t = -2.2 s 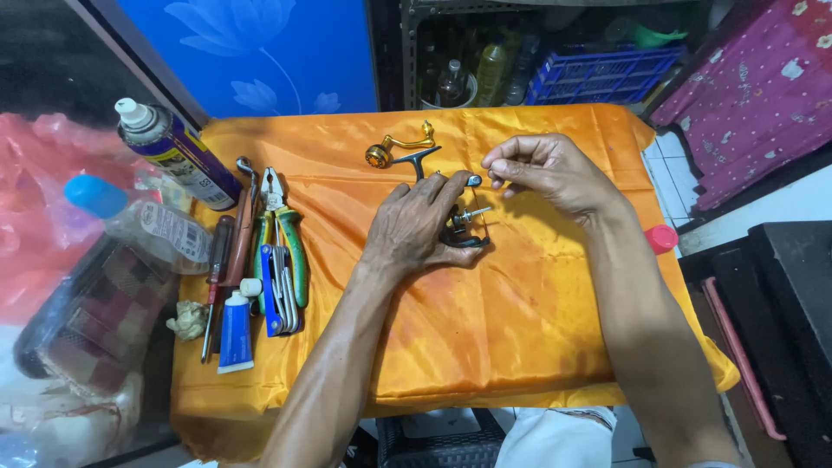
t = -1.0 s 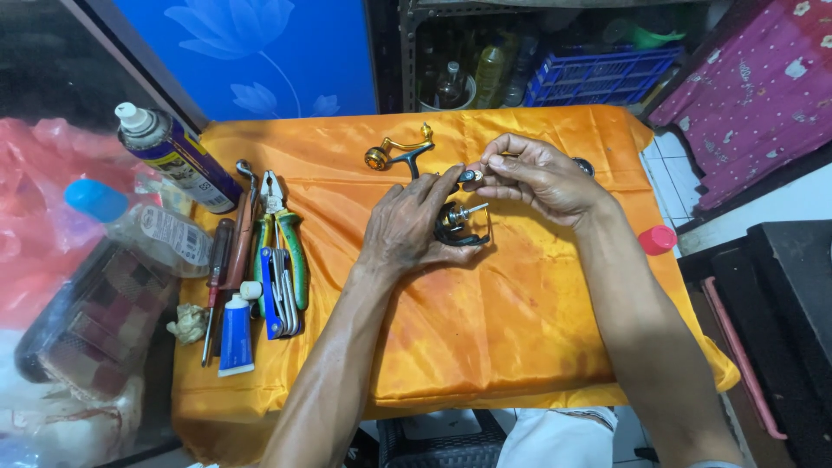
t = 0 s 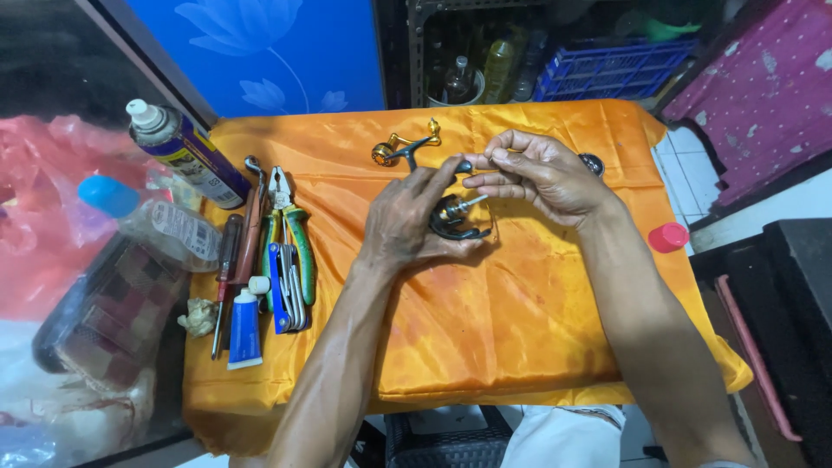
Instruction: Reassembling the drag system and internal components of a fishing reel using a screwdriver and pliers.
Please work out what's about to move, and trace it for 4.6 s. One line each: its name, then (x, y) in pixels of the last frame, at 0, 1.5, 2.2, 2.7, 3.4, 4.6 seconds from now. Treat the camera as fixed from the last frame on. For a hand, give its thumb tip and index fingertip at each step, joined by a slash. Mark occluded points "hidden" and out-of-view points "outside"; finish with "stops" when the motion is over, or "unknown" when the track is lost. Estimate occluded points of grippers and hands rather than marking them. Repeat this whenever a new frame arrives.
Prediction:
black and gold fishing reel: (449, 207) (392, 178) (399, 177) (384, 162) (390, 162) (416, 166)
left hand: (484, 247)/(460, 156) (437, 201)/(382, 135) (441, 201)/(390, 134) (411, 173)/(369, 130) (413, 175)/(376, 135) (420, 181)/(399, 132)
right hand: (492, 152)/(486, 153) (449, 182)/(438, 173) (461, 160)/(448, 152) (480, 154)/(471, 140) (469, 166)/(464, 155) (446, 181)/(447, 168)

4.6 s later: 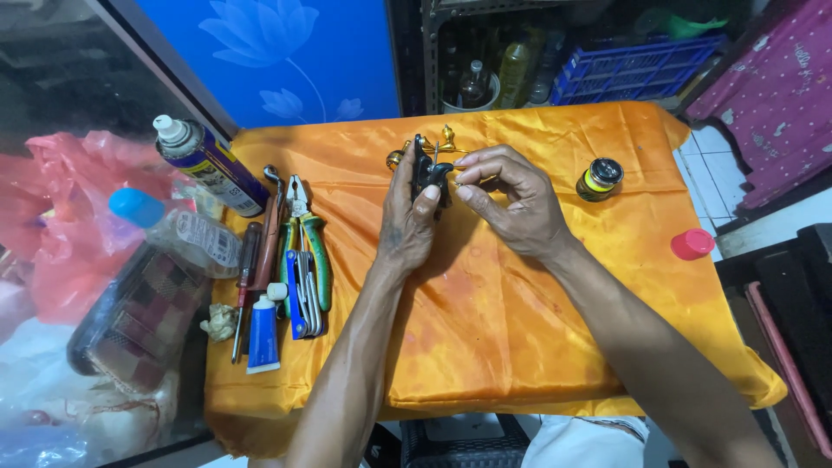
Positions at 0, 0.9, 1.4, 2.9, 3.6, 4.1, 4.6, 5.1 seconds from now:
black and gold fishing reel: (429, 174) (429, 177) (434, 182) (441, 182) (428, 183) (422, 183) stops
left hand: (433, 189)/(413, 140) (440, 197)/(409, 136) (446, 201)/(413, 137) (449, 204)/(425, 139) (444, 202)/(400, 136) (438, 206)/(397, 141) (441, 203)/(396, 142) (444, 202)/(393, 150)
right hand: (458, 190)/(459, 177) (450, 199)/(454, 186) (450, 204)/(464, 187) (459, 208)/(461, 175) (456, 203)/(466, 184) (452, 202)/(448, 191) (443, 207)/(442, 199) (450, 200)/(451, 195)

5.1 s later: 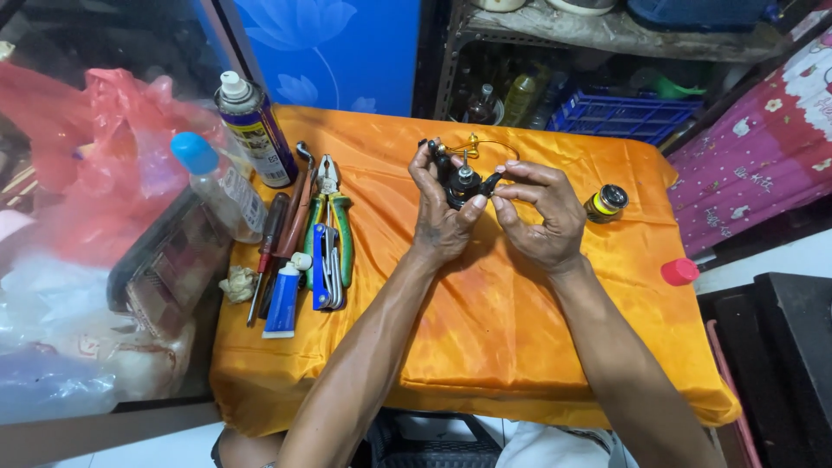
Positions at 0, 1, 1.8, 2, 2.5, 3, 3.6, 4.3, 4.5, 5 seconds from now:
black and gold fishing reel: (463, 179) (458, 181) (452, 179) (448, 176) (441, 172) (444, 175) (451, 177) (444, 178) (434, 175) (426, 170)
red-handled screwdriver: (265, 257) (265, 257) (265, 257) (265, 257) (265, 257) (265, 257) (262, 288) (206, 303) (222, 315) (518, 349)
left hand: (483, 197)/(437, 144) (486, 199)/(425, 146) (477, 194)/(420, 145) (470, 189)/(417, 147) (460, 183)/(409, 147) (464, 184)/(414, 149) (472, 186)/(418, 150) (451, 186)/(399, 148) (442, 186)/(391, 149) (446, 181)/(394, 148)
right hand: (498, 193)/(499, 189) (500, 196)/(503, 197) (496, 193)/(494, 192) (499, 194)/(494, 190) (499, 219)/(502, 203) (275, 274)/(278, 276) (263, 261)/(272, 261) (206, 302)/(191, 295) (251, 317)/(183, 295) (491, 325)/(466, 294)

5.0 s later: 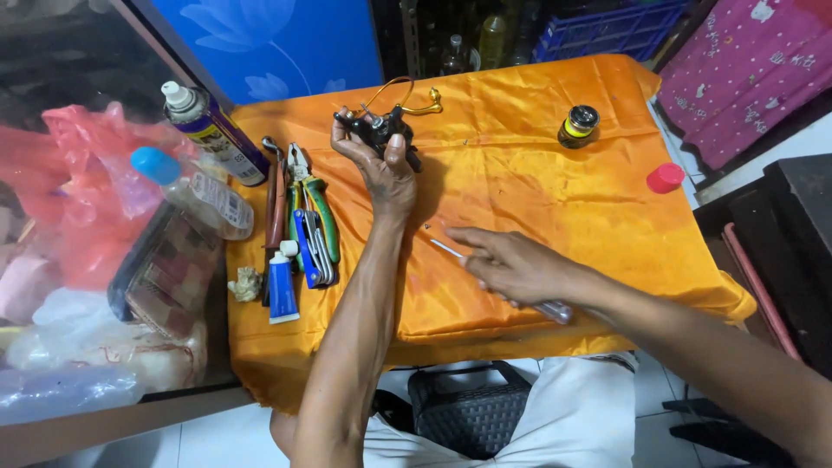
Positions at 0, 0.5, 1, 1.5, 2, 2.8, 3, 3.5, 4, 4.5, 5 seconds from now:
red-handled screwdriver: (501, 279) (484, 266) (493, 264) (484, 261) (510, 260) (509, 261) (507, 262) (511, 262) (515, 262) stops
right hand: (470, 263)/(445, 240) (454, 246)/(433, 229) (465, 246)/(436, 230) (454, 244)/(429, 224) (478, 243)/(446, 228) (481, 244)/(450, 228) (479, 244)/(451, 226) (480, 242)/(449, 226) (482, 241)/(451, 229) stops

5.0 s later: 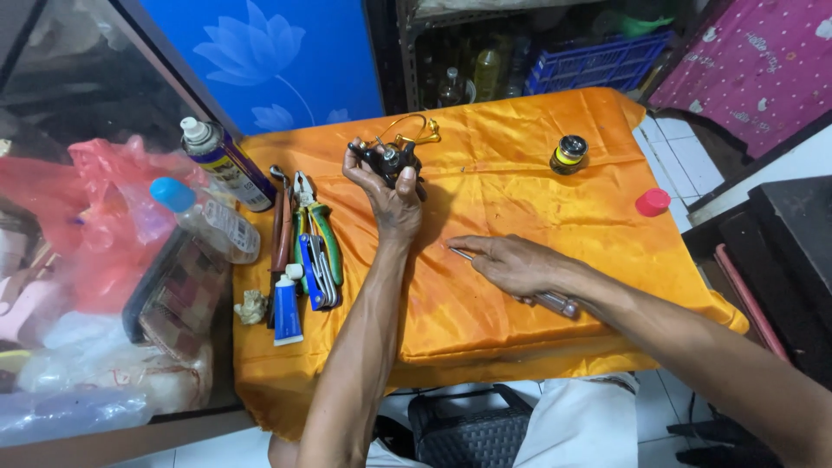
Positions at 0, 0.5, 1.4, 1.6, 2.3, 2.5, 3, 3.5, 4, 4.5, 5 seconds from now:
black and gold fishing reel: (391, 161) (390, 159) (393, 161) (393, 162) (399, 165) (400, 166) stops
red-handled screwdriver: (514, 281) (514, 279) (518, 204) (511, 205) (502, 205) (503, 204) (498, 194) (501, 187) (501, 194) stops
left hand: (407, 167)/(354, 144) (406, 167)/(354, 144) (408, 171)/(362, 142) (409, 171)/(362, 142) (416, 173)/(362, 144) (420, 174)/(363, 143) (421, 174)/(364, 142) stops
right hand: (482, 260)/(447, 253) (481, 263)/(446, 253) (487, 188)/(444, 170) (477, 186)/(434, 176) (468, 185)/(429, 174) (467, 189)/(430, 173) (462, 199)/(465, 188) (464, 178)/(482, 201) (482, 201)/(489, 191) (483, 198)/(484, 166) (496, 197)/(498, 190)

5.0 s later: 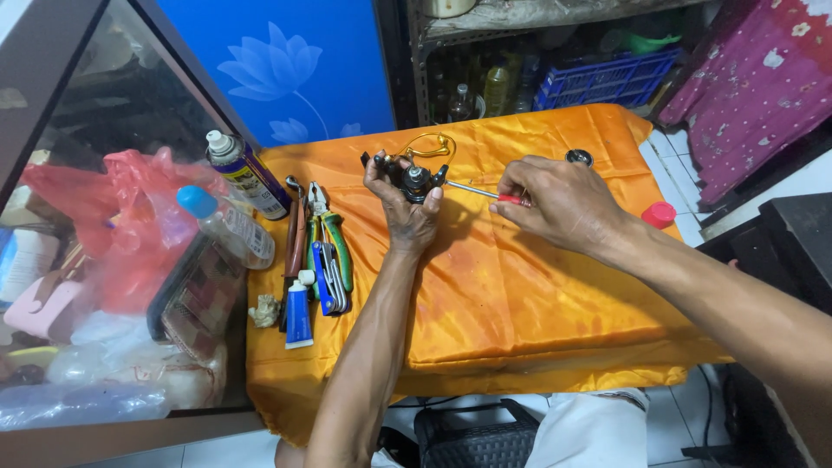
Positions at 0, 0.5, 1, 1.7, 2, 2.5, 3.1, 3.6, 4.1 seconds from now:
right hand: (505, 204)/(507, 198) (506, 211)/(513, 195) (502, 202)/(509, 195) (504, 208)/(510, 218) (500, 219)/(509, 198) (505, 200)/(505, 207) (503, 209)/(512, 206) (507, 216)/(511, 197) (503, 215)/(510, 198)

